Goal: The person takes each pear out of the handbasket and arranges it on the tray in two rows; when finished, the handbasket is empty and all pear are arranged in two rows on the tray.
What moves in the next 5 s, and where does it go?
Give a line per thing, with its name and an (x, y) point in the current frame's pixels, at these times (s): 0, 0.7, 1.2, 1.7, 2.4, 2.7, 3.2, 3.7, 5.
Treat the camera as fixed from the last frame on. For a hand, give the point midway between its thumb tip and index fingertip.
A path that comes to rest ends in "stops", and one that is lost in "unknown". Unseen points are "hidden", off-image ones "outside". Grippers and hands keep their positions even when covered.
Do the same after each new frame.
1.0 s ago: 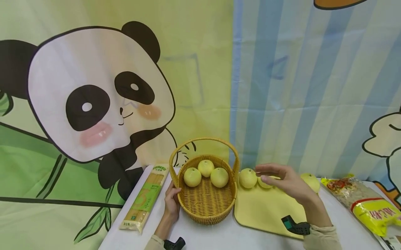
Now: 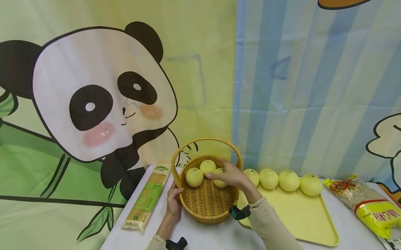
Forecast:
yellow-green pear: (220, 178) (217, 181) (217, 181) (214, 184) (215, 184) (226, 183) (248, 183) (253, 188) (249, 193)
right hand: (211, 167) (210, 174) (210, 180) (206, 182) (208, 182) (220, 181) (244, 180) (248, 183) (243, 191)

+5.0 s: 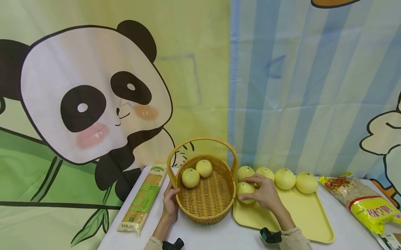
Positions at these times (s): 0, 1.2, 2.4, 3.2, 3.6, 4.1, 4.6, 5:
yellow-green pear: (190, 178) (190, 178) (190, 178) (190, 187) (192, 189) (208, 185) (238, 186) (263, 184)
right hand: (239, 190) (227, 184) (185, 177) (184, 189) (186, 189) (201, 185) (232, 186) (258, 182)

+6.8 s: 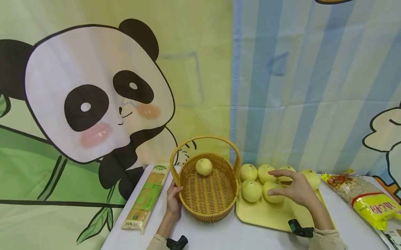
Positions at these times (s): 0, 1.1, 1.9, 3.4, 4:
right hand: (268, 183) (206, 160) (201, 164) (192, 161) (202, 165)

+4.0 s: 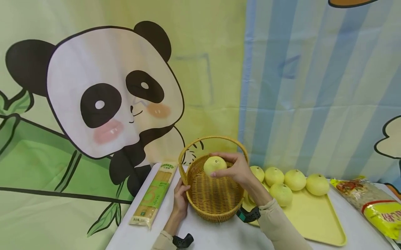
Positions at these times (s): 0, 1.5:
yellow-green pear: (215, 167) (303, 190)
right hand: (210, 165) (301, 184)

